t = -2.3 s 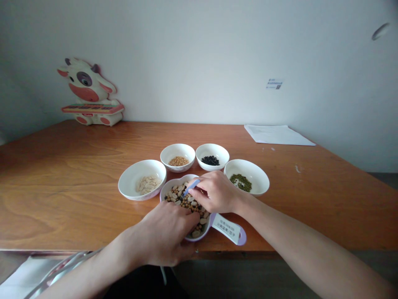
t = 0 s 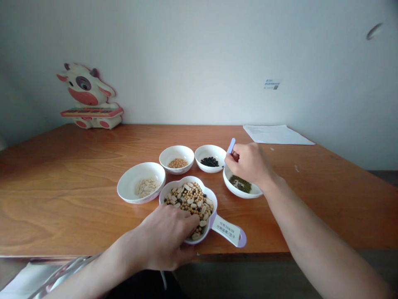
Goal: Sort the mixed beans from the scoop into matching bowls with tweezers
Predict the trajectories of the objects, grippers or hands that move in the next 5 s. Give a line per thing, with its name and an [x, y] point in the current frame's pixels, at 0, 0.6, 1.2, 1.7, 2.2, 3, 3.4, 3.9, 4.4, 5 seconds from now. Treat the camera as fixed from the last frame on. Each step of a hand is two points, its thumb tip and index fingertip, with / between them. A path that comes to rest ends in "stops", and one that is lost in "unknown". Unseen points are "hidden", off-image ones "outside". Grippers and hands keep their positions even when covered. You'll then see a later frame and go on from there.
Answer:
lavender plastic tweezers: [229, 149] [234, 145] [220, 160] [258, 162] [252, 169] [259, 161] [227, 143] [229, 164] [229, 166] [228, 167]
right hand: [229, 155]/[237, 164] [232, 149]/[240, 159] [219, 163]/[227, 171] [255, 167]/[257, 174] [250, 174]/[252, 180] [255, 166]/[254, 172] [226, 147]/[231, 158] [227, 166]/[232, 173] [230, 168]/[230, 174] [229, 169]/[231, 175]

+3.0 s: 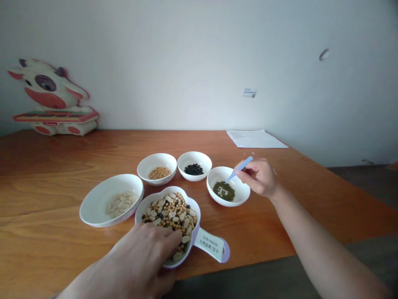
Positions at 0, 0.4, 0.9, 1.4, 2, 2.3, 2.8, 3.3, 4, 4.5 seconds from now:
lavender plastic tweezers: [240, 168] [209, 151] [212, 172] [212, 174] [212, 175] [212, 174] [211, 172] [230, 155] [211, 170] [202, 185]
white bowl of green mung beans: [228, 186] [228, 186] [228, 186] [228, 186] [228, 186] [228, 186] [228, 186] [237, 189] [229, 186] [228, 183]
small dark bean: hidden hidden [208, 187] [208, 187] [208, 187] [207, 188] [204, 188] [216, 173] hidden hidden
right hand: [236, 173]/[236, 179] [207, 155]/[213, 166] [210, 174]/[215, 182] [213, 176]/[214, 182] [212, 177]/[215, 183] [212, 177]/[215, 183] [210, 175]/[213, 183] [226, 157]/[230, 167] [210, 177]/[220, 185] [201, 190]/[196, 194]

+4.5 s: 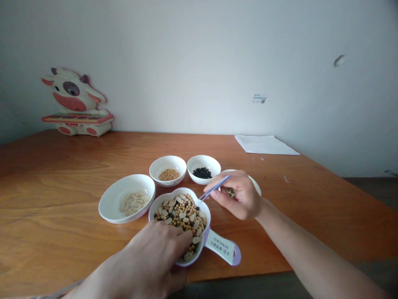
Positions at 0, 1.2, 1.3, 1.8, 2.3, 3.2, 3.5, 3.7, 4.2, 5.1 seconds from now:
lavender plastic tweezers: [214, 188] [201, 203] [201, 203] [200, 209] [201, 206] [198, 208] [201, 212] [200, 215] [198, 216] [197, 212]
right hand: [213, 193]/[207, 197] [198, 208]/[196, 215] [199, 209]/[198, 215] [198, 216]/[197, 221] [200, 213]/[199, 219] [197, 214]/[207, 224] [198, 217]/[199, 223] [200, 219]/[194, 224] [198, 219]/[195, 225] [196, 215]/[194, 222]

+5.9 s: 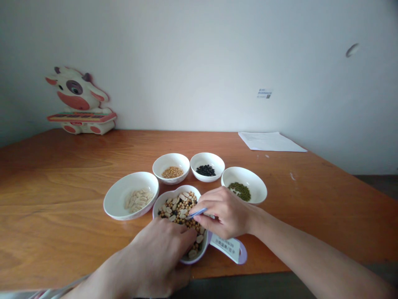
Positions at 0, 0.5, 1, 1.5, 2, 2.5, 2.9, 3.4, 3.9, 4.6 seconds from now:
lavender plastic tweezers: [198, 213] [198, 210] [209, 190] [148, 164] [184, 183] [189, 184] [187, 185] [185, 187] [184, 188] [197, 165]
right hand: [196, 218]/[197, 222] [197, 214]/[197, 219] [208, 194]/[203, 200] [144, 168]/[158, 180] [183, 185]/[184, 193] [188, 189]/[195, 199] [186, 189]/[196, 198] [185, 190]/[193, 199] [184, 190]/[192, 199] [193, 167]/[191, 174]

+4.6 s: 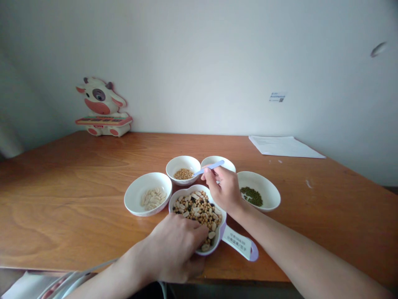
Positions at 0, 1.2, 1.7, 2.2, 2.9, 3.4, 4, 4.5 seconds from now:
lavender plastic tweezers: [209, 168] [196, 186] [195, 186] [193, 188] [196, 186] stops
right hand: [206, 170]/[203, 177] [195, 189]/[195, 197] [195, 190]/[195, 197] [194, 191]/[199, 198] [195, 189]/[200, 198] stops

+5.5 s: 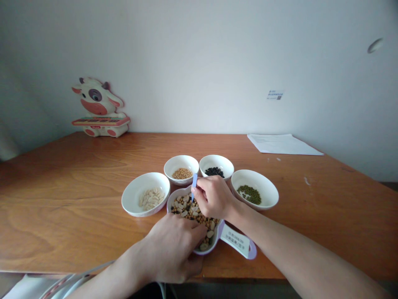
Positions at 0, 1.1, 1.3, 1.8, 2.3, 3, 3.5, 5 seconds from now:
right hand: [194, 190]/[201, 198] [193, 190]/[201, 198] [193, 191]/[201, 199] [193, 191]/[200, 198] [193, 190]/[199, 199] [193, 189]/[199, 198] [194, 190]/[199, 199] [196, 187]/[193, 192]

